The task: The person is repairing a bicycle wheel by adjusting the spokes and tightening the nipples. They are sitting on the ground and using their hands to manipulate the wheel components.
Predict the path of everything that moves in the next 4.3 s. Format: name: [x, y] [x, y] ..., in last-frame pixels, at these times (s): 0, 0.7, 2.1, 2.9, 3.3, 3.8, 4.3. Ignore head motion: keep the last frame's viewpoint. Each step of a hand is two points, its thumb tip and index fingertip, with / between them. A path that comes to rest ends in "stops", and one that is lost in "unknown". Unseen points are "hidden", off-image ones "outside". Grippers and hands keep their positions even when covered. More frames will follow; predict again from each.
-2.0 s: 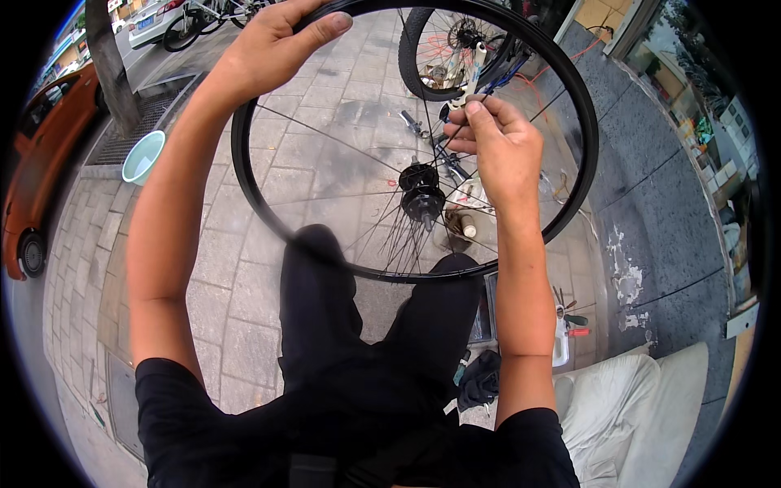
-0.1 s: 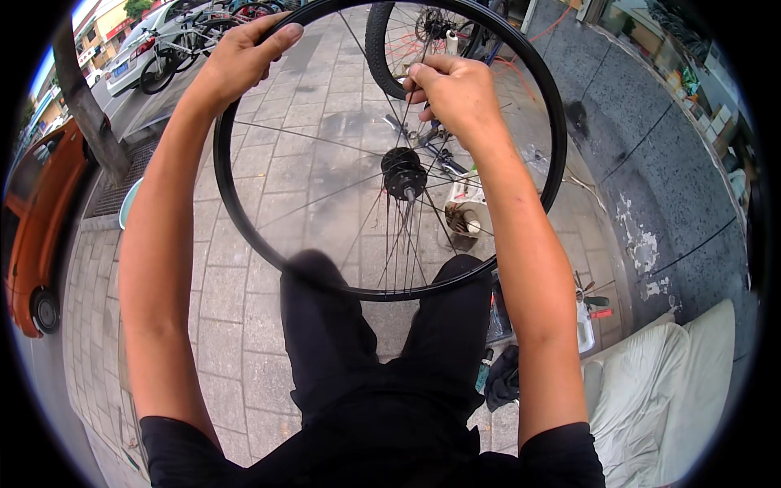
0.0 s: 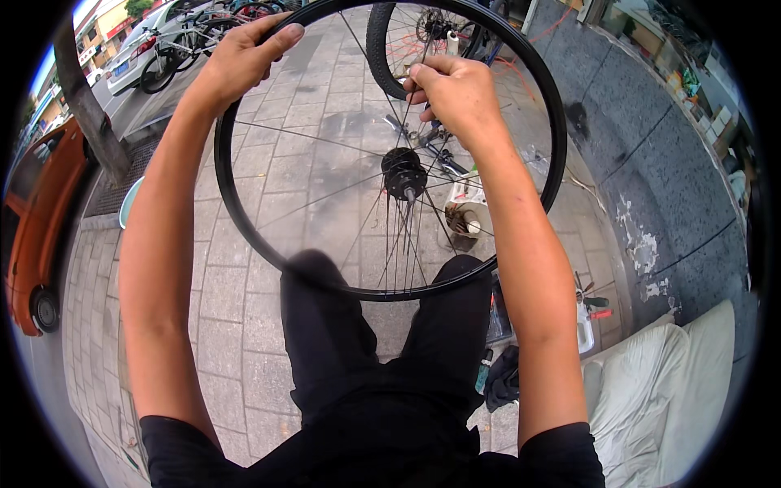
black bicycle wheel without tire: [403, 173] [404, 174] [409, 188] [421, 187] [424, 191] [419, 193] [415, 192]
left hand: [300, 30]/[297, 20] [301, 29]/[298, 18] [285, 165]/[273, 146] [399, 181]/[398, 159] [401, 164]/[408, 163] [392, 155]/[406, 165] [385, 153]/[400, 167]
right hand: [417, 68]/[409, 76] [414, 67]/[406, 75] [450, 67]/[442, 67] [459, 67]/[455, 67] [461, 64]/[454, 66] [457, 65]/[452, 66] [450, 66]/[441, 70]

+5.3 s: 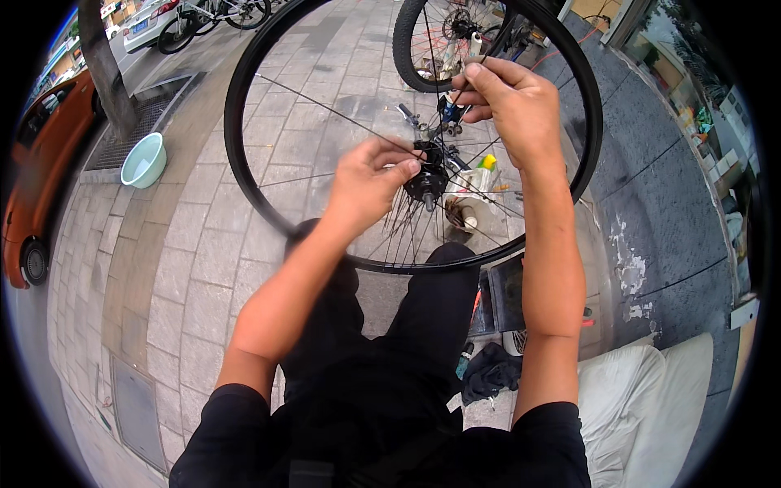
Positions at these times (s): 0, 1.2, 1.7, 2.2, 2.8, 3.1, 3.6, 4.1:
left hand: [417, 163]/[410, 149] [399, 171]/[396, 154] [396, 173]/[395, 155] [399, 174]/[399, 156] [402, 178]/[401, 159] stops

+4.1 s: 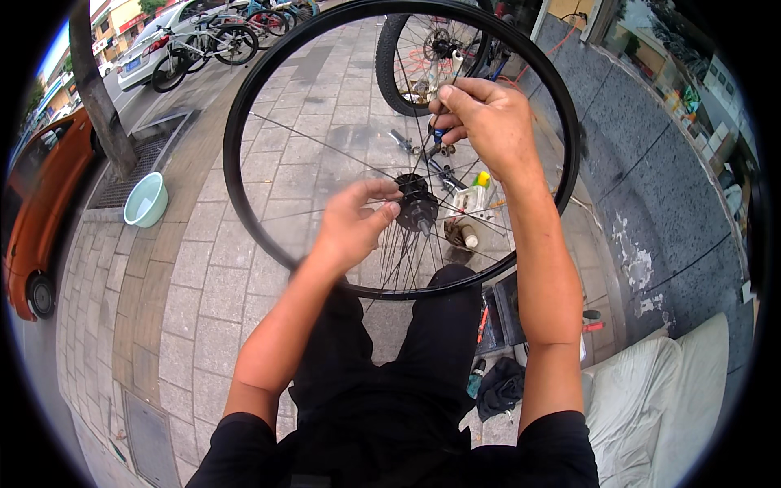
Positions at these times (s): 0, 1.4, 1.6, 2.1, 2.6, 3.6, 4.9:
left hand: [396, 207]/[393, 190] [393, 200]/[387, 182] [396, 196]/[391, 181] [399, 198]/[394, 182] [397, 201]/[395, 185] [336, 27]/outside [336, 21]/outside

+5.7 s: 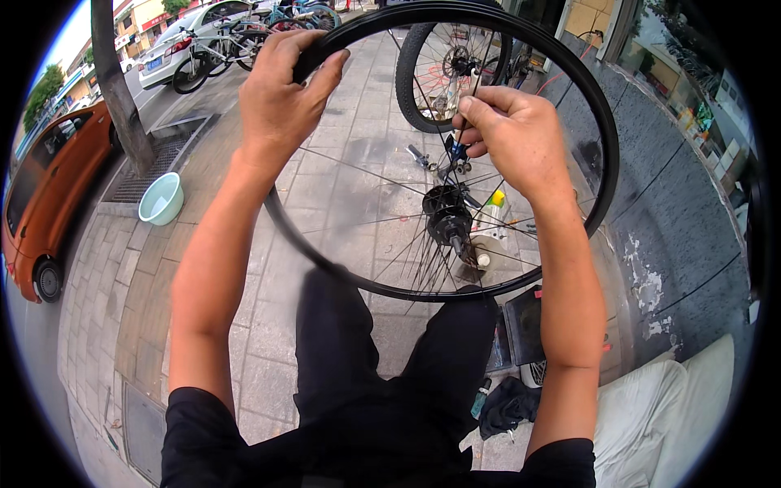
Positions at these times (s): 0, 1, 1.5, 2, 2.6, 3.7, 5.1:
black bicycle wheel without tire: [447, 216] [431, 247] [410, 233] [391, 258] [402, 261] [411, 252] [353, 256]
left hand: [342, 57]/[321, 33] [430, 81]/[431, 79] [378, 148]/[382, 146] [354, 194]/[356, 188] [368, 219]/[362, 215] [388, 242]/[384, 244] [390, 257]/[398, 249]
right hand: [465, 101]/[460, 105] [429, 132]/[426, 138] [533, 333]/[540, 321] [505, 377]/[503, 379] [488, 369]/[485, 370] [484, 365]/[492, 364] [413, 238]/[412, 226]

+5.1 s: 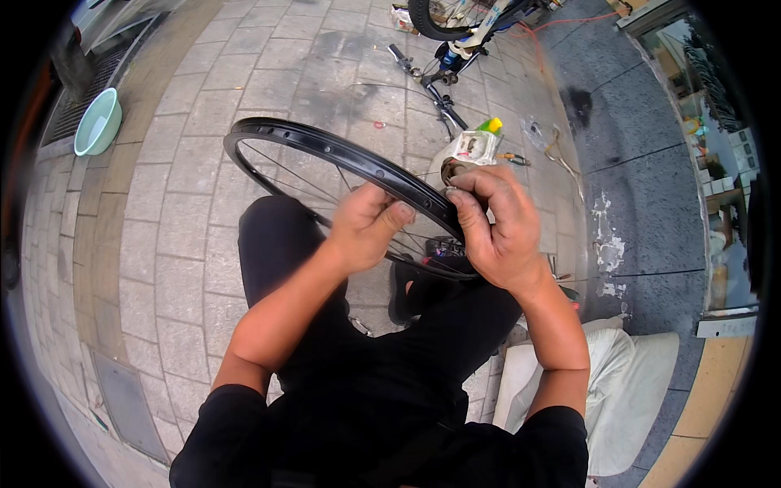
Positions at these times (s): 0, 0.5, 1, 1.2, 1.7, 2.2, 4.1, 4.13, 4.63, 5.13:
black bicycle wheel without tire: [354, 201] [363, 199] [361, 197] [362, 198] [363, 198] [363, 199] [384, 204] [383, 204] [381, 201] [370, 202]
small metal spoke nipple: [450, 189] [445, 209] [442, 208] [440, 208] hidden hidden hidden hidden hidden hidden
left hand: [410, 209]/[415, 196] [419, 216]/[427, 197] [417, 215]/[426, 196] [416, 215]/[426, 197] [421, 212]/[427, 196] [422, 211]/[429, 195] [426, 215]/[434, 204] [426, 216]/[434, 205] [428, 216]/[438, 205] [435, 220]/[449, 204]
right hand: [456, 198]/[461, 184] [457, 216]/[453, 198] [454, 218]/[448, 199] [454, 220]/[446, 200] [470, 219]/[461, 202] [474, 223]/[460, 203] [478, 224]/[477, 214] [477, 226]/[477, 217] [481, 226]/[473, 210] [487, 223]/[476, 214]

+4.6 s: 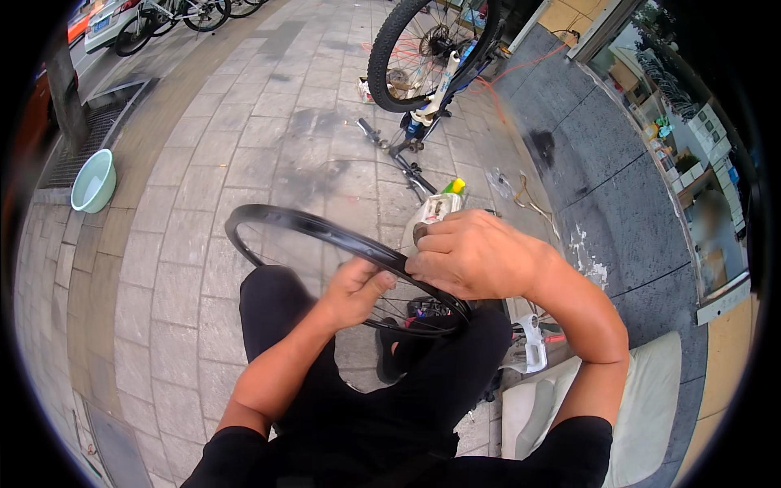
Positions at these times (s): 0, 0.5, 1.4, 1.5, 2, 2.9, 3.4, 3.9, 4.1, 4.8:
black bicycle wheel without tire: [350, 268] [342, 270] [337, 275] [339, 275] [342, 272] [373, 296] stops
small metal spoke nipple: hidden hidden hidden hidden hidden [417, 270] [415, 268] [413, 265] [403, 259] [368, 238]
left hand: [392, 278]/[400, 267] [397, 280]/[409, 265] [403, 281]/[415, 264] [403, 282]/[415, 265] [406, 276]/[414, 262] [375, 266]/[383, 251] [384, 271]/[389, 261] [374, 263]/[382, 251] [375, 261]/[382, 248] [365, 248]/[370, 242]
right hand: [431, 279]/[421, 266] [435, 275]/[424, 269] [438, 276]/[426, 267] [437, 277]/[424, 269] [435, 275]/[423, 267] [448, 272]/[435, 267] [436, 267]/[433, 259] [439, 271]/[430, 261] [438, 266]/[430, 258] [417, 241]/[409, 219]

